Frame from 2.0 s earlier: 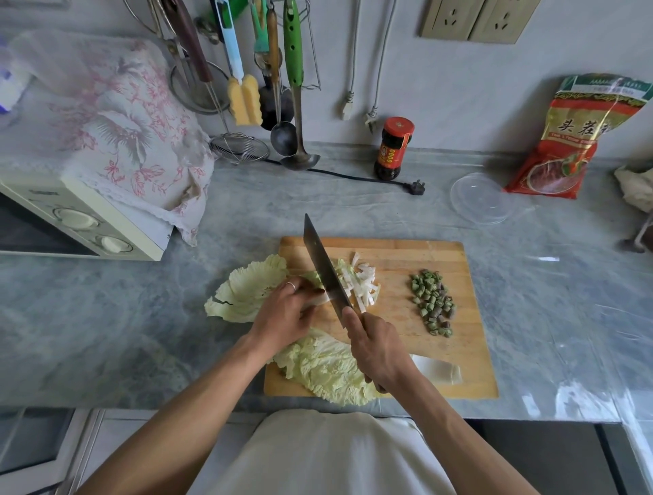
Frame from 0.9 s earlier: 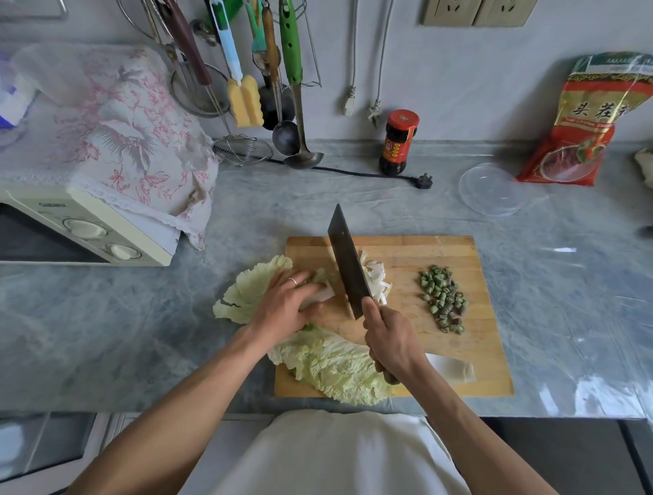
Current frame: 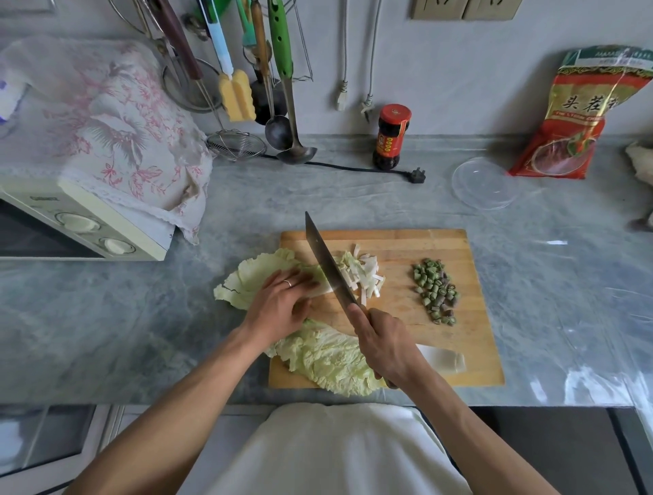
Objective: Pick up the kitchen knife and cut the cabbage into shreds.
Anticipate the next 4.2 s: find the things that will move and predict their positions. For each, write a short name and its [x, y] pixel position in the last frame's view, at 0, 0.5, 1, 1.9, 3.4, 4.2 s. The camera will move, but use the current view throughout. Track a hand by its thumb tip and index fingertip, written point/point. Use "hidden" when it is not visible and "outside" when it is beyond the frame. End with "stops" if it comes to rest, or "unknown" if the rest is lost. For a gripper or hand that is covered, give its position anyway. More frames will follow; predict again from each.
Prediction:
kitchen cleaver: [333, 272] [331, 269] [340, 267] [312, 266] [305, 266] [325, 260]
right hand: [350, 301]/[365, 334] [345, 301]/[350, 330] [349, 297]/[347, 332] [323, 303]/[328, 328] [313, 298]/[320, 326] [335, 290]/[334, 325]

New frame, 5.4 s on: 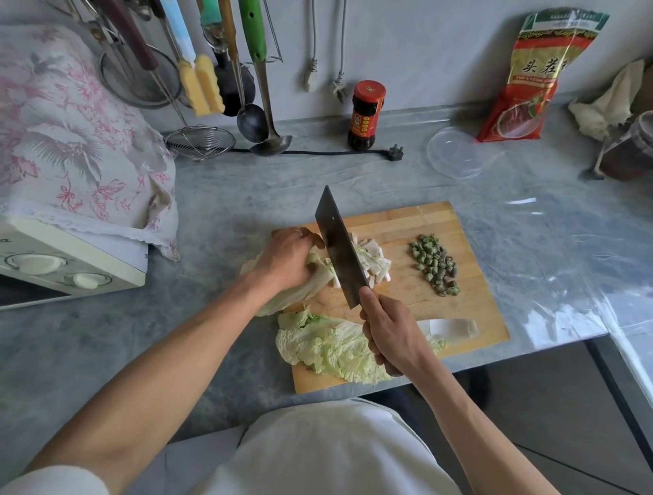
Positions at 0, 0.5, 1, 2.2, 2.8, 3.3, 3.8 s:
kitchen cleaver: [344, 255] [333, 256] [320, 263] [312, 257] [305, 260] [305, 251] [328, 252]
broad pale green cabbage leaf: [289, 290] [252, 275] stops
left hand: [312, 265]/[318, 250] [305, 295]/[308, 265] [306, 291]/[310, 279] [301, 293]/[308, 279] [301, 295]/[308, 281] [304, 294]/[313, 286] [298, 296]/[304, 279]
right hand: [361, 286]/[363, 320] [351, 286]/[354, 320] [342, 292]/[353, 324] [331, 288]/[342, 324] [324, 292]/[334, 323] [320, 286]/[326, 313] [343, 279]/[345, 315]

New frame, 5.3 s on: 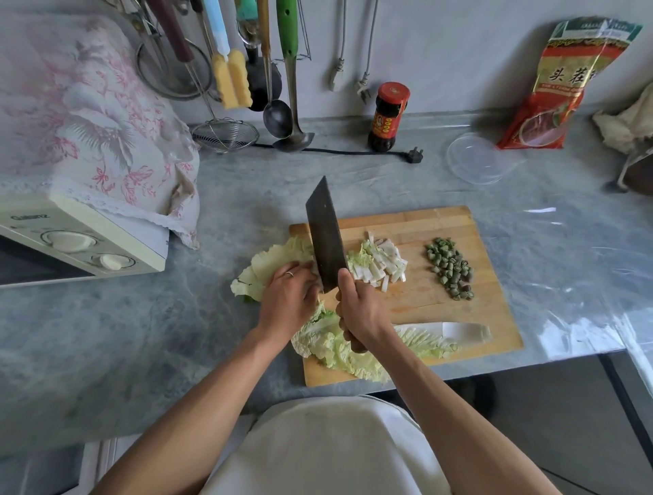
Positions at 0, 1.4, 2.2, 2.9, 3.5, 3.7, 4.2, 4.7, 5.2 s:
kitchen cleaver: [329, 243] [350, 249] [415, 247] [409, 244] [378, 241] [381, 242] [381, 236] [341, 251] [334, 254]
broad pale green cabbage leaf: [266, 267] [260, 269] [277, 274] [277, 274] [282, 289] [281, 290] [297, 282] [289, 257] [285, 260]
left hand: [311, 287]/[315, 284] [320, 274]/[317, 273] [339, 261]/[349, 233] [352, 261]/[363, 243] [306, 266]/[329, 258] [304, 269]/[316, 269] [317, 259]/[337, 256] [320, 286]/[323, 280] [320, 285]/[328, 277]
right hand: [343, 272]/[339, 300] [363, 280]/[365, 315] [421, 283]/[434, 315] [421, 284]/[436, 317] [393, 278]/[396, 310] [397, 277]/[400, 312] [397, 270]/[402, 307] [361, 278]/[362, 315] [351, 285]/[354, 318]

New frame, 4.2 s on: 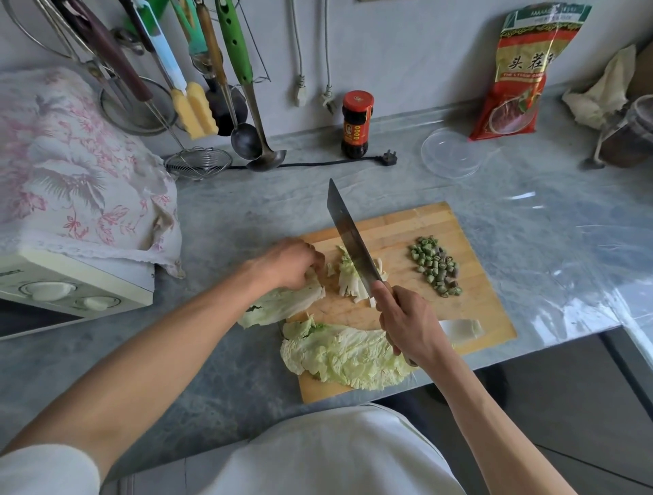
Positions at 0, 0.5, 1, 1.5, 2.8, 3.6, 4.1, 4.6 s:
kitchen cleaver: [356, 246] [318, 266] [312, 270] [307, 269] [311, 261] [313, 276] [302, 270] [300, 263]
broad pale green cabbage leaf: [284, 300] [272, 277] [268, 280] [265, 282] [262, 282] [260, 283] stops
left hand: [301, 274]/[321, 269] [307, 301]/[310, 294] [306, 299]/[315, 290] [309, 286]/[311, 287] [302, 291]/[314, 290] [302, 293]/[305, 291] [296, 296]/[302, 290] [308, 291]/[310, 286]
right hand: [374, 278]/[386, 313] [339, 291]/[347, 327] [332, 299]/[339, 331] [325, 302]/[331, 331] [324, 280]/[329, 322] [331, 301]/[338, 338] [319, 299]/[330, 338] [315, 301]/[322, 325]

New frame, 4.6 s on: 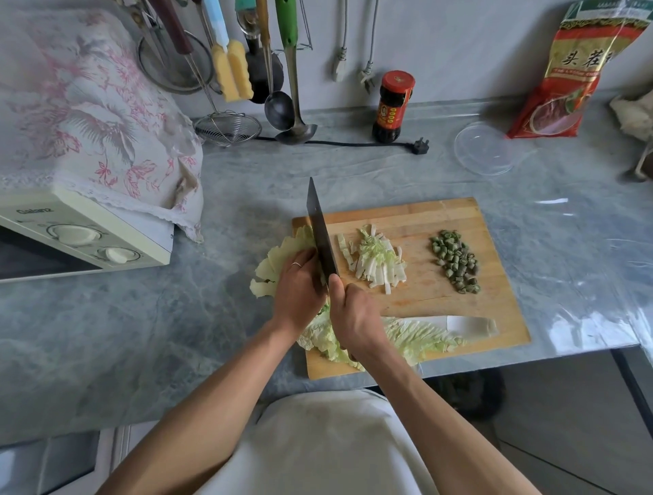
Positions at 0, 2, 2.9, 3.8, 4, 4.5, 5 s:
kitchen cleaver: [322, 240] [311, 241] [320, 239] [310, 225] [307, 223] [304, 209] [336, 203]
left hand: [325, 270]/[327, 266] [316, 271]/[315, 251] [311, 276]/[308, 249] [306, 275]/[304, 247] [307, 275]/[307, 246] [304, 276]/[305, 247] [305, 270]/[312, 258]
right hand: [334, 280]/[337, 304] [325, 278]/[329, 306] [332, 267]/[333, 297] [323, 251]/[331, 292] [321, 252]/[328, 287] [318, 234]/[318, 268] [352, 229]/[351, 268]

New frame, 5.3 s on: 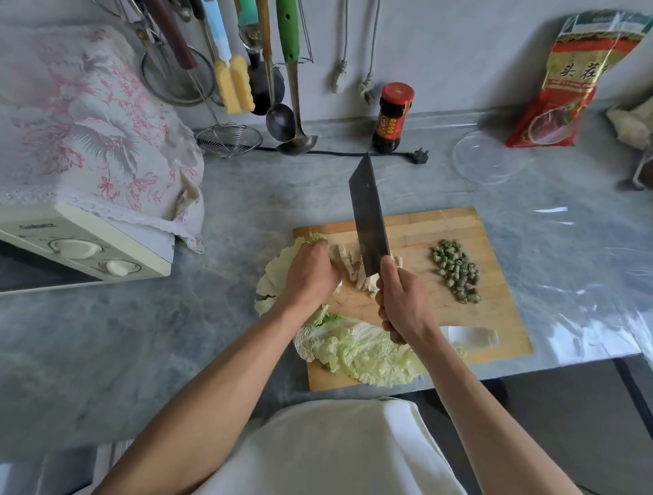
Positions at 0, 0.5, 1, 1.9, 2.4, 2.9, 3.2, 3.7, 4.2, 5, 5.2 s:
kitchen cleaver: [370, 225] [398, 218] [375, 230] [345, 243] [327, 252] [324, 255] [318, 252] [320, 249] [316, 248] [323, 248] [318, 251]
broad pale green cabbage leaf: [279, 274] [288, 279] [286, 298] [309, 262] [305, 259] [302, 255] stops
pile of cabbage shreds: [357, 269] [398, 273] [379, 272] stops
left hand: [325, 265]/[327, 256] [354, 265]/[366, 248] [300, 271]/[326, 272] [314, 292]/[315, 277] [322, 290]/[321, 270] [313, 283]/[319, 275] [316, 285]/[317, 273] [326, 287]/[313, 268] [325, 283]/[314, 270] [308, 289]/[311, 266] [303, 287]/[309, 267]
right hand: [385, 256]/[382, 293] [413, 258]/[410, 291] [393, 264]/[391, 303] [366, 268]/[362, 307] [342, 277]/[351, 322] [337, 283]/[341, 321] [328, 292]/[329, 318] [331, 292]/[336, 317] [324, 287]/[330, 316] [341, 286]/[344, 315] [333, 287]/[336, 316]

